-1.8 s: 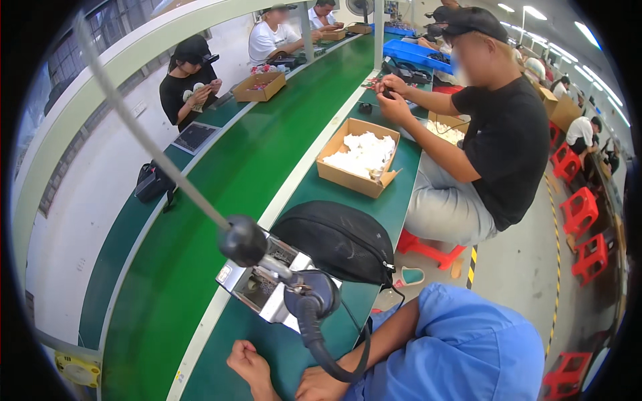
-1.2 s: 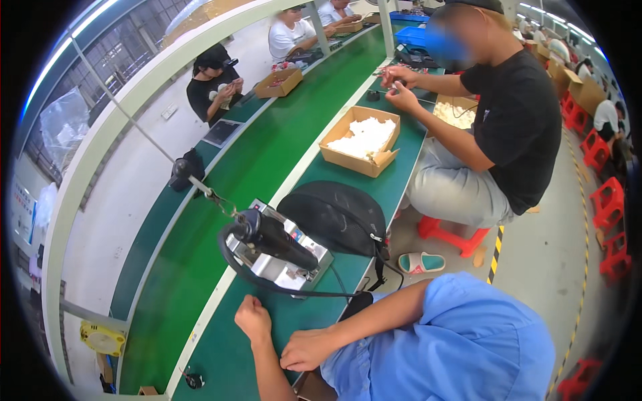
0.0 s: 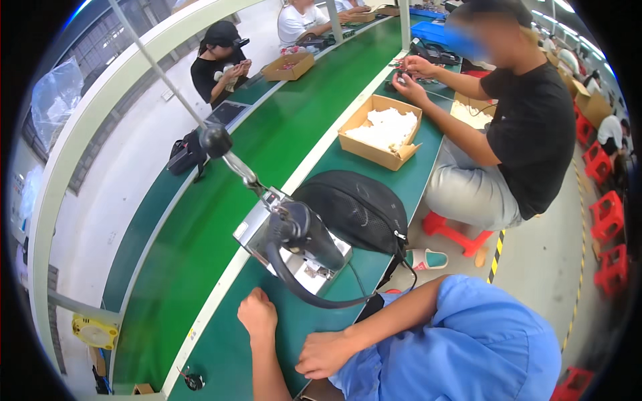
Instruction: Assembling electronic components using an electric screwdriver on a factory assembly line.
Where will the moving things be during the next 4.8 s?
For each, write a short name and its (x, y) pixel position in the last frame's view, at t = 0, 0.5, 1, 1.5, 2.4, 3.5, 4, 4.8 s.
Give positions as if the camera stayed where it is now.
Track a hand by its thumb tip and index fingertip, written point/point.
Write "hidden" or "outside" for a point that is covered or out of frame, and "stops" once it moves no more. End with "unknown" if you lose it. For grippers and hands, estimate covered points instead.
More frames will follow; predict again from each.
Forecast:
left hand: (259, 301)/(262, 301) (263, 307)/(269, 307) (261, 309)/(267, 311) (265, 306)/(267, 308) (271, 295)/(270, 298) (272, 290)/(272, 295) stops
right hand: (310, 378)/(312, 368) (304, 393)/(309, 384) (295, 392)/(304, 384) (297, 388)/(301, 383) (300, 374)/(302, 374) stops

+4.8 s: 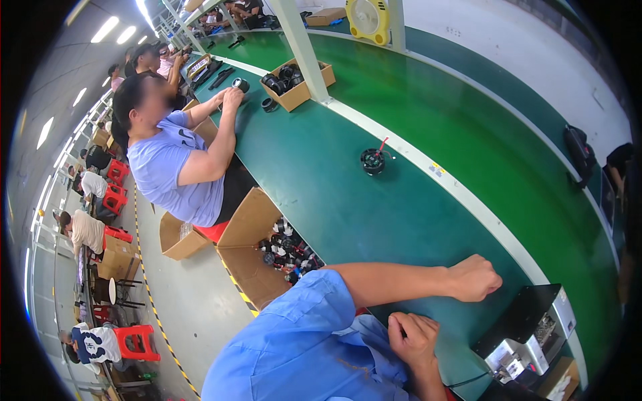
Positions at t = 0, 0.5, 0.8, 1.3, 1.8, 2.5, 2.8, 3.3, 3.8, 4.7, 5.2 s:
left hand: (484, 288)/(481, 289) (484, 289)/(482, 289) (484, 289)/(482, 289) (482, 288)/(480, 289) (484, 288)/(481, 287) (484, 287)/(481, 287) (485, 289)/(482, 288) (471, 265)/(471, 271) (474, 257)/(473, 262) stops
right hand: (395, 317)/(396, 318) (395, 317)/(397, 318) (395, 317)/(397, 318) (394, 317)/(395, 318) (395, 316)/(397, 318) (396, 316)/(397, 317) (394, 317)/(396, 318) (381, 303)/(384, 311) (383, 294)/(388, 302) (378, 293)/(383, 301) (380, 297)/(386, 306)

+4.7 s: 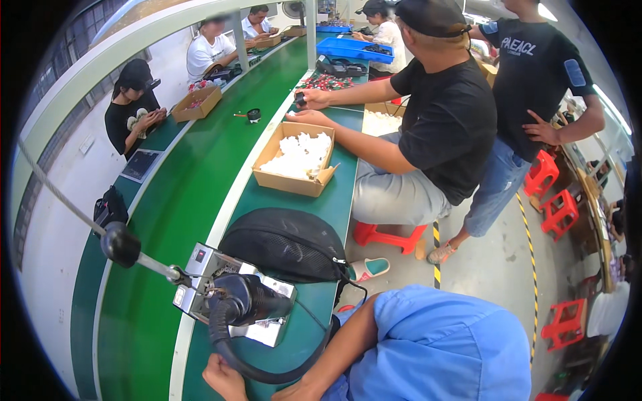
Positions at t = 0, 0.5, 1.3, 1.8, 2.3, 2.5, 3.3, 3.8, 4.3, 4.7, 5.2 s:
left hand: (220, 362)/(223, 365) (222, 362)/(224, 366) (223, 363)/(225, 368) (224, 367)/(227, 365) (234, 344)/(234, 346) (233, 345)/(232, 348) (235, 342)/(233, 343) (230, 335)/(231, 335) (232, 336)/(233, 336) stops

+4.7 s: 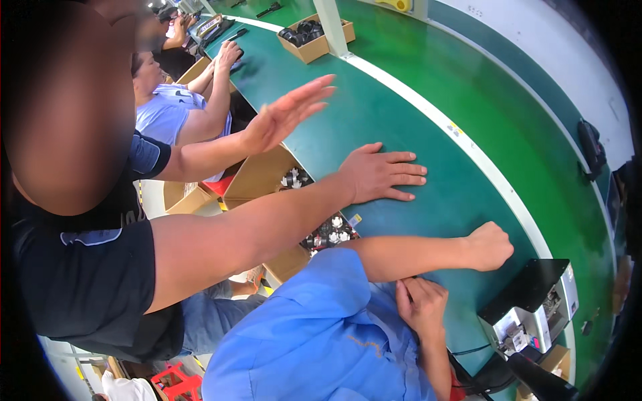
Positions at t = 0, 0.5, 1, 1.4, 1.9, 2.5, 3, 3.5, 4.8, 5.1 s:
left hand: (494, 259)/(492, 256) (490, 259)/(488, 257) (490, 259)/(488, 258) (518, 217)/(523, 225) (604, 251)/(581, 70) (589, 235)/(607, 118) (561, 188)/(561, 72) (549, 150)/(530, 41) (564, 171)/(588, 173) (559, 169)/(581, 171)
right hand: (401, 284)/(402, 280) (397, 287)/(399, 286) (400, 285)/(403, 283) (401, 286)/(404, 287) (391, 299)/(397, 280) (400, 282)/(405, 288) (403, 291)/(407, 294) (407, 286)/(407, 288) stops

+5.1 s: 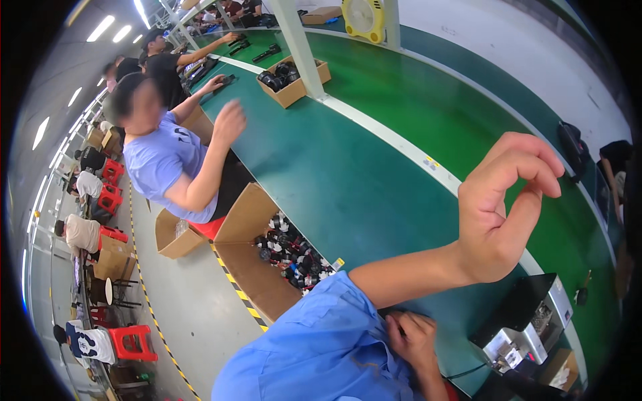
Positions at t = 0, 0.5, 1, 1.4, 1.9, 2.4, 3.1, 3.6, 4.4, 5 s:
black electric screwdriver: (532, 388) (532, 388) (532, 388) (532, 388) (532, 388) (532, 388) (532, 388) (532, 388) (532, 388) (544, 397)
left hand: (526, 196)/(548, 196) (477, 155)/(502, 144) (462, 124)/(489, 117) (482, 134)/(512, 133) (482, 124)/(510, 142) (457, 103)/(489, 146) (469, 103)/(505, 155) (464, 106)/(501, 157) (446, 95)/(475, 134) (520, 142)/(526, 176)
right hand: (393, 318)/(394, 318) (377, 314)/(384, 317) (379, 308)/(387, 313) (375, 307)/(382, 314) (376, 306)/(384, 314) (375, 305)/(383, 312) (376, 306)/(386, 314) (377, 305)/(385, 314) (437, 341)/(451, 337) (513, 400)/outside

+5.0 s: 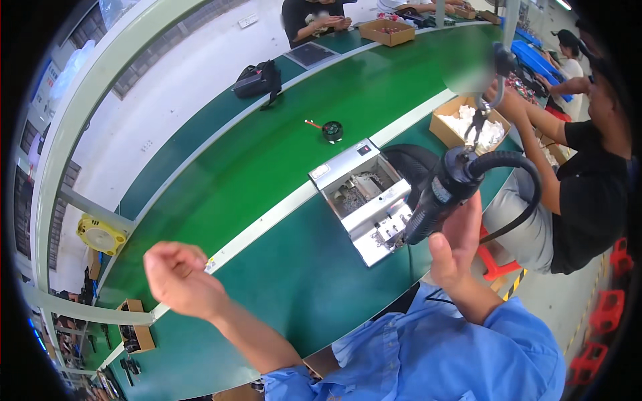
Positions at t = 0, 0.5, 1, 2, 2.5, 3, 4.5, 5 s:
black electric screwdriver: (441, 195) (476, 212) (487, 227) (442, 197) (423, 245) (383, 259) (352, 275) (353, 278)
round black component with red wire: (332, 131) (332, 131) (321, 135) (324, 239) (341, 263) (340, 275) (347, 280) (347, 280)
left hand: (149, 257)/(178, 246) (302, 150)/(303, 155) (321, 131)/(324, 133) (326, 235)/(327, 230) (345, 259)/(351, 251) (350, 270)/(352, 257) (353, 276)/(357, 266) (353, 275)/(357, 264)
right hand: (430, 242)/(464, 176) (463, 260)/(458, 185) (489, 269)/(479, 191) (467, 224)/(407, 156) (504, 249)/(433, 168) (454, 260)/(391, 180) (455, 281)/(375, 182) (453, 282)/(377, 187)

